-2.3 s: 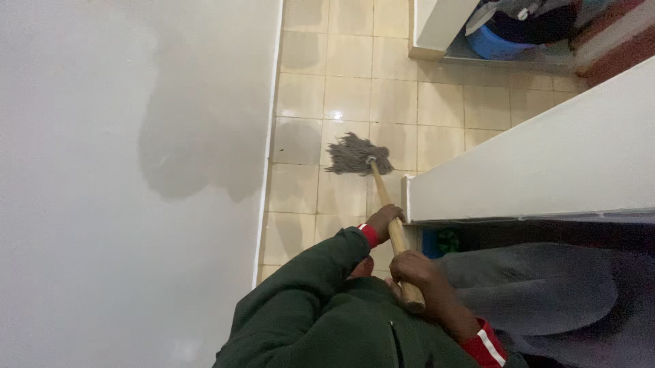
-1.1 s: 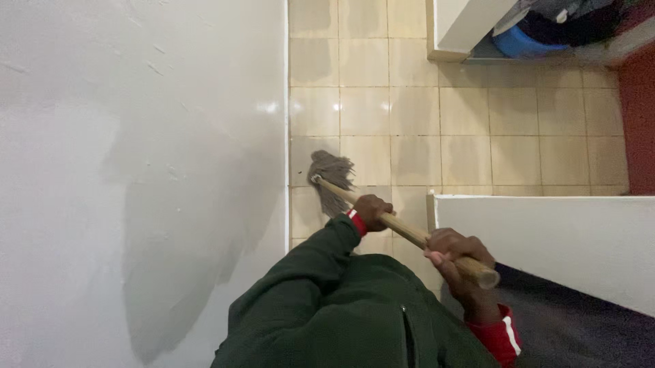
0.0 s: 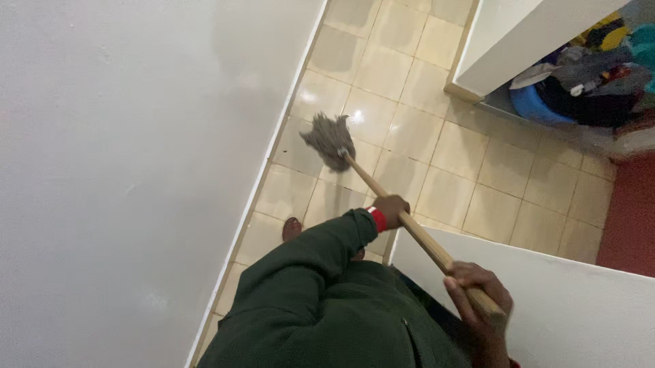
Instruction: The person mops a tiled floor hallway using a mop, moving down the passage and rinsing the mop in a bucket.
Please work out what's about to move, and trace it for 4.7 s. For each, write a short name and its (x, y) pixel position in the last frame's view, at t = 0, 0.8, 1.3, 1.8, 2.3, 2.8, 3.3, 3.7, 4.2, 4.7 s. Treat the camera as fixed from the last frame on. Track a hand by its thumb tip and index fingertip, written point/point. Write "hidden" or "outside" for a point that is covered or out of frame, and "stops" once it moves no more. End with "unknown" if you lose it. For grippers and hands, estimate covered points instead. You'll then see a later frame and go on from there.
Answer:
wooden-handled grey string mop: (378, 190) (377, 157) (354, 87) (309, 110) (284, 206) (290, 179) (305, 88) (323, 62) (374, 99) (442, 151)
left hand: (406, 223)/(404, 216) (402, 203)/(406, 198) (364, 132)/(367, 127) (337, 153)/(339, 150) (325, 221)/(325, 221) (321, 199)/(323, 197) (330, 128)/(331, 127) (339, 103)/(338, 83) (384, 136)/(389, 116) (453, 196)/(461, 186)
right hand: (447, 279)/(457, 279) (450, 223)/(458, 220) (341, 161)/(351, 159) (336, 176)/(341, 168) (361, 251)/(368, 251) (329, 260)/(343, 262) (324, 143)/(337, 143) (326, 124)/(337, 120) (401, 158)/(407, 156) (546, 203)/(549, 211)

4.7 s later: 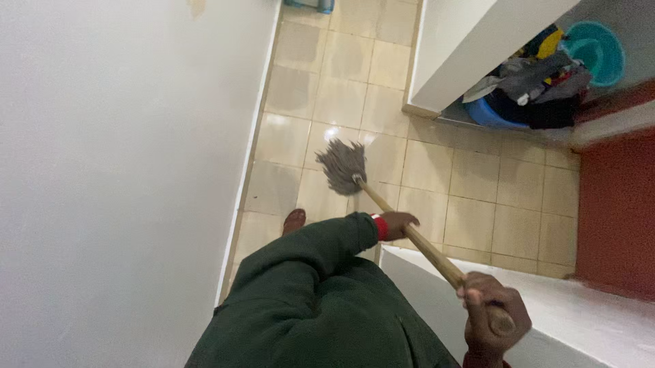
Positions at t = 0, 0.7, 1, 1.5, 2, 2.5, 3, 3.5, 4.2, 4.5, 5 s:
wooden-handled grey string mop: (386, 208) (349, 129) (327, 91) (282, 90) (277, 142) (297, 133) (314, 45) (349, 37) (415, 130) (432, 164) (397, 128)
left hand: (411, 237)/(418, 226) (380, 178)/(378, 175) (352, 138)/(351, 136) (322, 129)/(320, 126) (329, 158)/(323, 159) (337, 153)/(339, 146) (344, 94)/(348, 90) (356, 94)/(365, 88) (421, 183)/(429, 177) (437, 221)/(442, 215) (421, 183)/(421, 176)
right hand: (471, 284)/(475, 290) (419, 166)/(428, 168) (356, 133)/(365, 132) (330, 118)/(336, 112) (363, 111)/(370, 107) (400, 122)/(406, 128) (398, 28)/(405, 35) (399, 63)/(406, 66) (468, 183)/(466, 194) (493, 222)/(485, 238) (477, 161)/(490, 185)

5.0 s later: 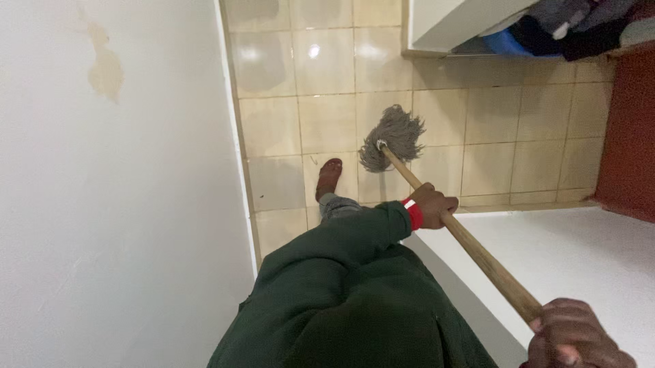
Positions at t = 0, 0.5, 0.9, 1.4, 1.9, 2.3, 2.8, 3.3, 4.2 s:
wooden-handled grey string mop: (416, 183) (344, 170) (365, 251) (374, 303) (365, 236) (342, 184) (342, 216) (398, 173) (529, 151)
left hand: (447, 223)/(446, 216) (398, 187)/(394, 181) (422, 255)/(421, 248) (399, 278)/(402, 271) (394, 243)/(390, 227) (369, 222)/(371, 198) (393, 237)/(402, 224) (415, 195)/(417, 190) (497, 189)/(496, 184)
right hand: (536, 322)/(550, 344) (533, 286)/(529, 290) outside outside (395, 339)/(401, 345) (357, 267)/(357, 269) (391, 359)/(391, 351) (403, 284)/(418, 286) (571, 267)/(582, 278)

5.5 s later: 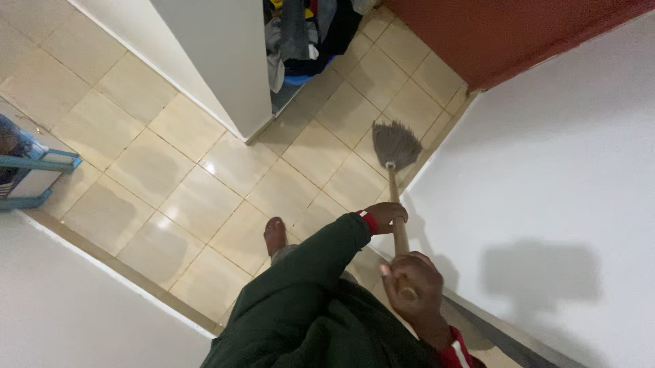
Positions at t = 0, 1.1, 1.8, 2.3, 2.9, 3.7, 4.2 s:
wooden-handled grey string mop: (395, 197) (232, 234) (71, 274) (50, 337) (13, 272) (23, 147) outside
left hand: (400, 229)/(406, 220) (294, 213)/(289, 205) (145, 245)/(143, 238) (152, 256)/(152, 264) (115, 217)/(116, 222) (119, 135)/(78, 133) (67, 97)/(32, 89)
right hand: (382, 267)/(391, 272) (356, 221)/(368, 228) (145, 302)/(146, 290) outside (33, 354)/(33, 333) (65, 177)/(63, 164) outside

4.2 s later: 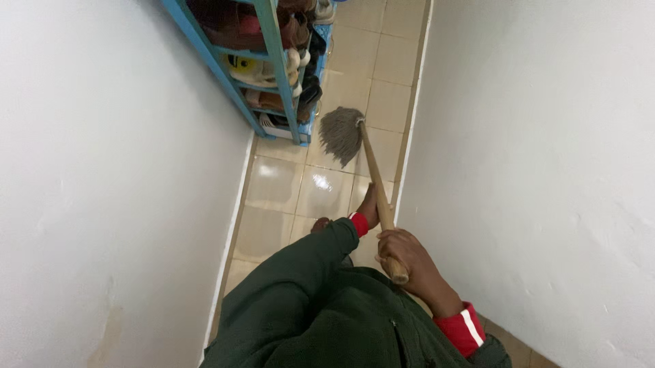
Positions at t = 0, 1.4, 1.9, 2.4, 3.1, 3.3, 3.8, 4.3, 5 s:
wooden-handled grey string mop: (375, 174) (386, 128) (403, 77) (397, 50) outside outside outside outside outside
left hand: (388, 200)/(380, 175) (420, 165)/(413, 162) (410, 116)/(412, 113) (418, 96)/(412, 94) (402, 22)/(394, 25) (387, 17)/(387, 12) (406, 12)/outside (453, 37)/(452, 35) outside
right hand: (377, 264)/(384, 258) (440, 162)/(457, 169) (444, 132)/(456, 134) (498, 44)/(509, 45) outside outside outside outside outside

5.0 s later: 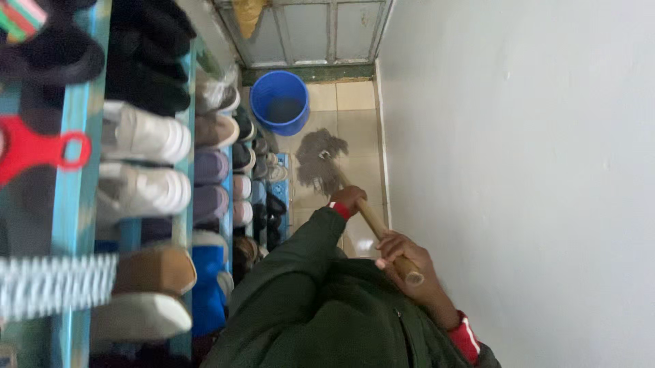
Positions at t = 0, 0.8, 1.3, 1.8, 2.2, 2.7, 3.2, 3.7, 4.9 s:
wooden-handled grey string mop: (344, 183) (364, 135) (351, 112) (364, 83) (379, 31) outside (363, 15) (400, 29) (374, 7)
left hand: (363, 205)/(366, 200) (378, 172)/(380, 168) (367, 145)/(365, 145) (380, 118)/(381, 118) (396, 87)/(397, 80) (381, 41)/(377, 43) (393, 41)/(391, 45) (401, 49)/(399, 50) (381, 29)/(379, 26)
right hand: (375, 263)/(385, 260) (357, 198)/(366, 197) (373, 160)/(380, 156) (416, 123)/(421, 121) (402, 29)/(402, 36) outside outside outside outside

